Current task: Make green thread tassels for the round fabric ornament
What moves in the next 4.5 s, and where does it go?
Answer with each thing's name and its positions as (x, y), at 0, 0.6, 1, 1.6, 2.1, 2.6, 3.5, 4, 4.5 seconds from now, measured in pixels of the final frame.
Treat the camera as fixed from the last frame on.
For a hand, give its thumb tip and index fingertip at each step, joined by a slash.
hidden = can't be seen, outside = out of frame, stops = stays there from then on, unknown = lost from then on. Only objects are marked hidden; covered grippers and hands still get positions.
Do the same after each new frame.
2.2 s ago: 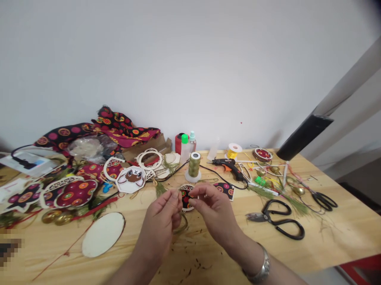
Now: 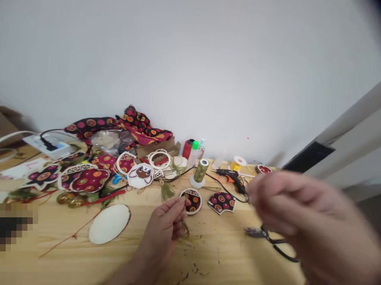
green thread tassel bundle: (185, 222) (193, 216) (194, 217) (194, 220) (193, 218) (193, 217) (195, 218) (201, 223) (204, 218)
left hand: (188, 198)/(188, 204) (195, 201)/(197, 205) (193, 198)/(194, 201) (195, 202)/(196, 205) (197, 206)/(198, 203) (195, 204)/(196, 202) (198, 206)/(199, 208) (206, 214)/(207, 222) (204, 212)/(210, 220)
right hand: (238, 206)/(241, 210) (196, 206)/(196, 217) (203, 202)/(206, 215) (203, 205)/(198, 209) (196, 212)/(191, 216) (197, 213)/(191, 218) (204, 210)/(200, 204) (205, 215)/(204, 210) (206, 208)/(209, 214)

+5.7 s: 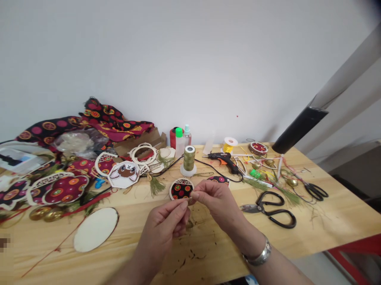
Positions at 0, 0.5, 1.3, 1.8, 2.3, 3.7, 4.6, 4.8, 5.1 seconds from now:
left hand: (188, 202)/(192, 215) (188, 203)/(191, 221) (192, 204)/(195, 219) (191, 203)/(192, 222) (190, 203)/(191, 222) (192, 206)/(196, 203) (190, 202)/(193, 209) (190, 202)/(192, 209) (187, 200)/(190, 205)
right hand: (190, 193)/(195, 198) (190, 195)/(194, 200) (191, 196)/(195, 202) (191, 196)/(194, 203) (191, 197)/(193, 202) (192, 194)/(195, 200) (185, 193)/(189, 198) (186, 191)/(188, 197) (196, 189)/(193, 187)

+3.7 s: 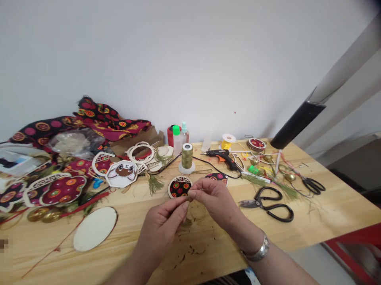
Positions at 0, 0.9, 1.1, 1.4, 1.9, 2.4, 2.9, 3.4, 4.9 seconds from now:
green thread tassel bundle: (189, 204) (186, 206) (186, 206) (183, 206) (186, 206) (187, 206) (181, 207) (180, 207) (194, 216)
left hand: (190, 203)/(194, 200) (187, 199)/(190, 206) (187, 200)/(190, 206) (184, 198)/(188, 202) (188, 200)/(190, 209) (189, 202)/(192, 207) (181, 198)/(184, 197) (182, 196)/(185, 195) (198, 213)/(193, 230)
right hand: (189, 192)/(192, 197) (182, 190)/(186, 196) (183, 189)/(184, 195) (193, 186)/(190, 185) (188, 198)/(188, 204) (195, 186)/(192, 192) (186, 210)/(182, 202) (187, 214)/(188, 220) (196, 217)/(193, 210)

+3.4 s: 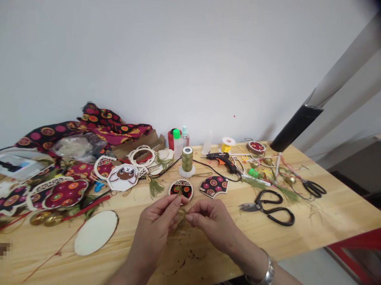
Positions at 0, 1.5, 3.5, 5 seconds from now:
green thread tassel bundle: (181, 211) (194, 219) (182, 204) (178, 197)
left hand: (182, 199)/(186, 198) (198, 216)/(193, 234) (173, 193)/(173, 190) (126, 195)/(132, 188)
right hand: (187, 217)/(188, 223) (196, 220)/(194, 213) (176, 199)/(176, 211) (194, 196)/(200, 208)

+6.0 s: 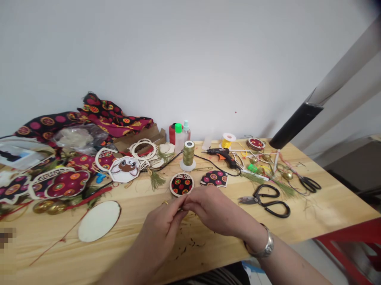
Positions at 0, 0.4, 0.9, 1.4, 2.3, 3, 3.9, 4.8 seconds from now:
green thread tassel bundle: (181, 210) (182, 208) (171, 217) (176, 208) (178, 207) (180, 209) (169, 221) (169, 216)
large black scissors: (264, 201) (264, 201) (261, 199) (260, 198) (212, 225) (208, 229) (270, 203) (267, 199)
left hand: (185, 208)/(194, 197) (180, 208)/(184, 215) (179, 199)/(180, 208) (180, 195)/(181, 207) (181, 198)/(182, 207) (185, 206)/(186, 217) (171, 199)/(173, 203) (173, 196)/(178, 201)
right hand: (189, 202)/(187, 216) (193, 192)/(189, 198) (275, 208)/(260, 196) (273, 199)/(259, 191) (207, 250)/(215, 243) (199, 234)/(203, 244) (273, 205)/(275, 208) (202, 212)/(200, 218)

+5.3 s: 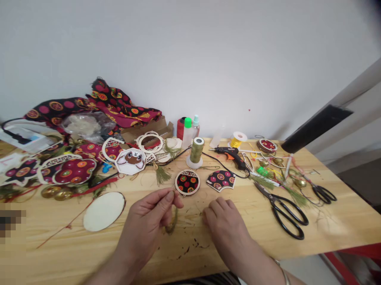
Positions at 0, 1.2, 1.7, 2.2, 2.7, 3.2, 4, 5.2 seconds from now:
green thread tassel bundle: (174, 215) (189, 202) (188, 205) (182, 206) (188, 206) (191, 200) (192, 203) (195, 202)
left hand: (174, 194)/(179, 194) (193, 194)/(196, 203) (192, 197)/(194, 207) (188, 190)/(192, 193) (196, 195)/(196, 206) (196, 196)/(194, 206) (196, 196)/(203, 203) (197, 199)/(199, 210)
right hand: (207, 214)/(207, 218) (210, 188)/(205, 187) (199, 198)/(198, 188) (198, 212)/(193, 222) (199, 197)/(194, 205) (197, 200)/(194, 188) (197, 195)/(201, 201) (206, 190)/(204, 189)

